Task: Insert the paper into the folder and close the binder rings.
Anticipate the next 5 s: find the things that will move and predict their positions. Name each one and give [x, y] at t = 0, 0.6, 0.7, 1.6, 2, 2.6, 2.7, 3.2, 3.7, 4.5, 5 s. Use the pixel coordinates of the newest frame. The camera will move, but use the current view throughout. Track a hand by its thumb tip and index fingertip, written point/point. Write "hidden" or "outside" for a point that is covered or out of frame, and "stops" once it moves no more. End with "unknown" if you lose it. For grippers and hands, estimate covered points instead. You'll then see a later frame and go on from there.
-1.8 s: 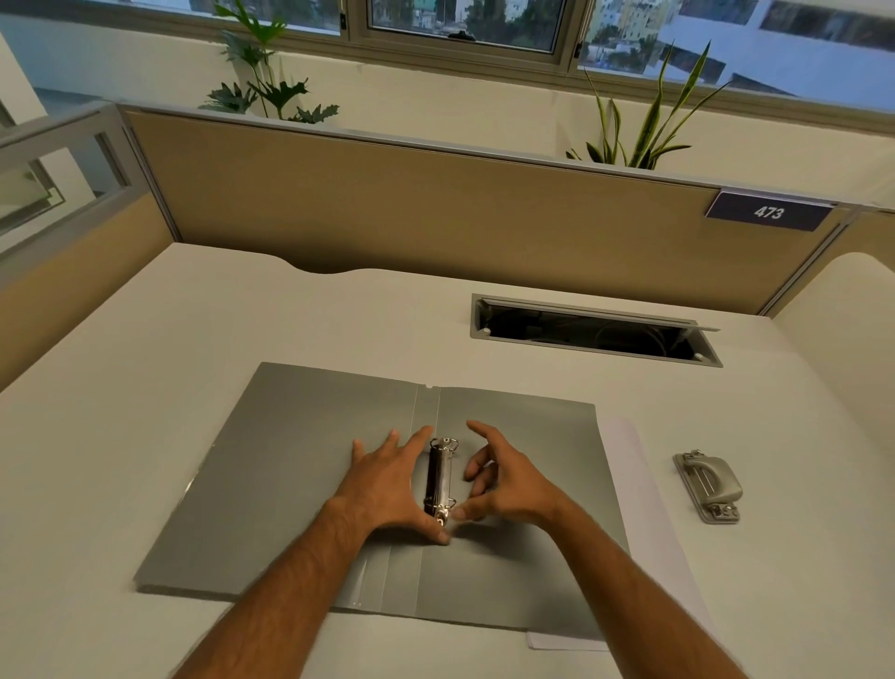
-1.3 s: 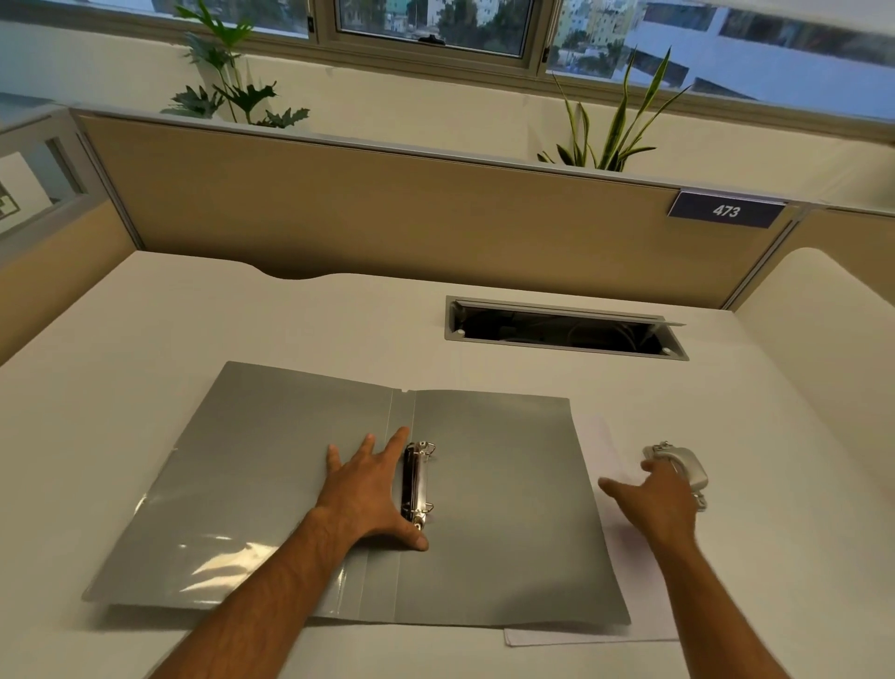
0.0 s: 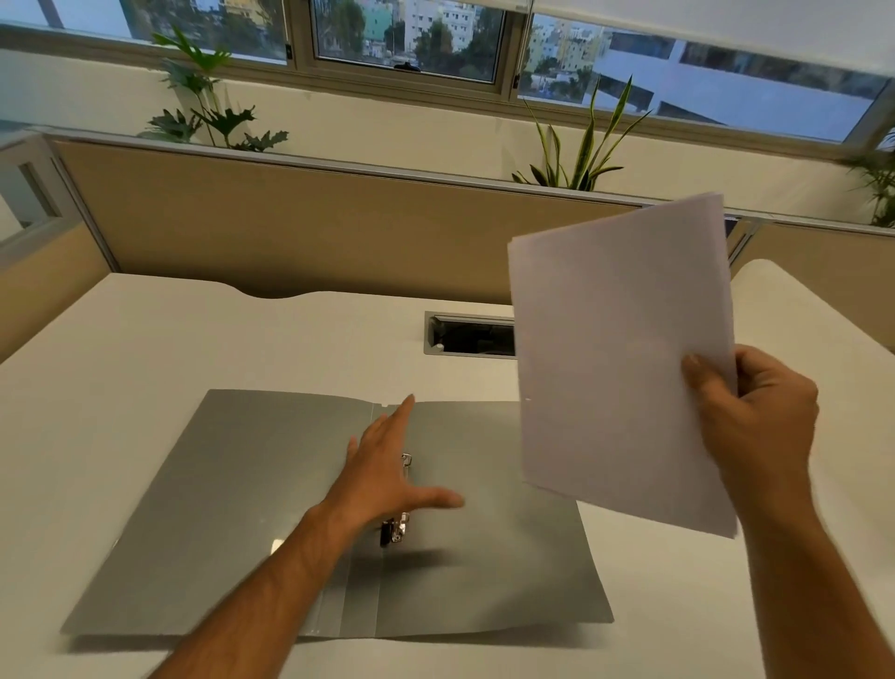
stack of white punched paper: [622, 364] [556, 406] [561, 422] [531, 451] [493, 452] [483, 483] [476, 493] [468, 502] stops
left hand: [467, 490]/[412, 389] [481, 404]/[471, 385] [490, 419]/[481, 398] [465, 439]/[465, 425] [426, 451]/[428, 442] [407, 465]/[397, 462] [378, 453]/[376, 460] [396, 466]/[397, 476] [400, 462]/[404, 468] [405, 457]/[408, 460] [408, 462]/[409, 463]
right hand: [685, 356]/[682, 358] [602, 429]/[607, 412] [597, 445]/[605, 424] [581, 442]/[577, 441] [582, 443]/[533, 468] [528, 456]/[527, 462] [523, 464]/[525, 470] [507, 469]/[514, 473] [509, 467]/[514, 472] [513, 467]/[518, 471] [513, 468]/[522, 471]

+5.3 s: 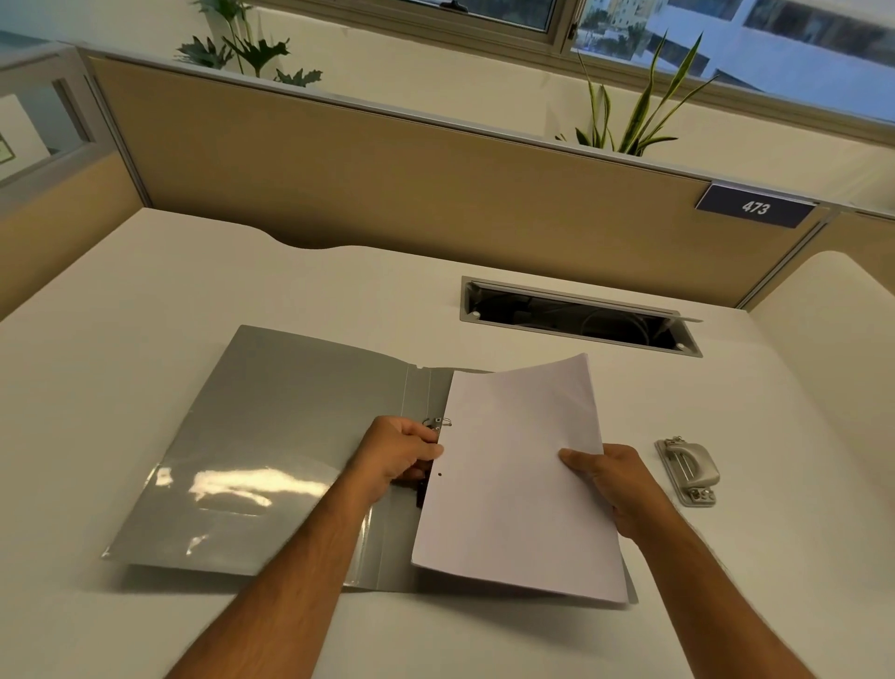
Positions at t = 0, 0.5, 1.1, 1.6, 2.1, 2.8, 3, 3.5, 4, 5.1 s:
left hand: [440, 451]/[436, 440] [433, 483]/[439, 449] [436, 487]/[442, 453] [439, 487]/[441, 453] [447, 462]/[433, 459] [418, 446]/[413, 428] [417, 491]/[424, 422] [428, 494]/[427, 417] [432, 486]/[429, 418] [454, 441]/[446, 447]
right hand: [559, 450]/[562, 453] [557, 452]/[562, 456] [557, 457]/[561, 460] [556, 451]/[561, 457] [550, 464]/[581, 440] [447, 486]/[458, 420] [447, 486]/[453, 421] [445, 482]/[453, 418] [441, 484]/[451, 418] [449, 501]/[464, 426]

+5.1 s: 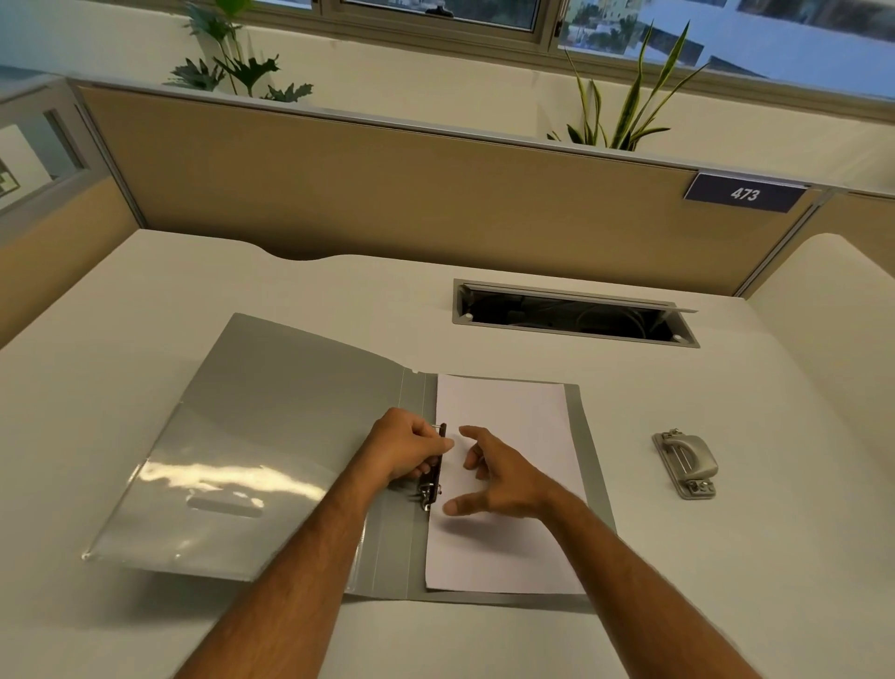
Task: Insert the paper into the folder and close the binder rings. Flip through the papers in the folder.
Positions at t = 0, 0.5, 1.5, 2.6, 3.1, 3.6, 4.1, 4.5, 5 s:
stack of white punched paper: [505, 480] [505, 480] [505, 480] [505, 480] [505, 480] [509, 484] [503, 490] [486, 484] [456, 479]
left hand: [446, 443]/[439, 450] [454, 495]/[439, 413] [449, 523]/[450, 396] [453, 525]/[452, 396] [490, 509]/[480, 437] [507, 532]/[496, 484] [527, 417]/[520, 446] [434, 426]/[433, 419] [374, 427]/[342, 390]
right hand: [443, 503]/[458, 428] [439, 513]/[452, 424] [432, 498]/[447, 424] [430, 495]/[455, 435] [540, 478]/[583, 461] [569, 484]/[588, 473] [513, 453]/[518, 449] [559, 479]/[576, 469] [566, 509]/[592, 491]

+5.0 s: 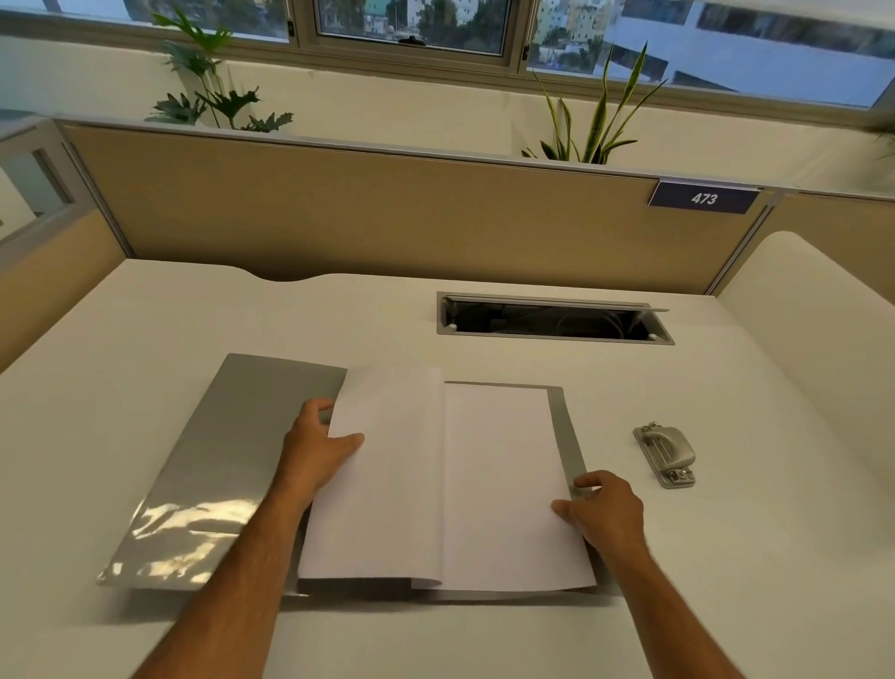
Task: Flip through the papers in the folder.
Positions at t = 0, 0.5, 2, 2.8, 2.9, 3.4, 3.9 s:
stack of white punched paper: [445, 480] [446, 478] [444, 476] [402, 468] [400, 466] [401, 465] [479, 482]
left hand: [364, 436]/[331, 402] [357, 429]/[362, 419] [360, 436]/[347, 422] [388, 423]/[357, 390] [383, 424]/[345, 384] [369, 431]/[341, 376] [481, 454]/[477, 395]
right hand: [552, 504]/[577, 485] [551, 462]/[556, 473] [545, 483]/[560, 491] [409, 448]/[415, 433] [417, 444]/[422, 429] [449, 437]/[465, 425] [490, 422]/[499, 430]

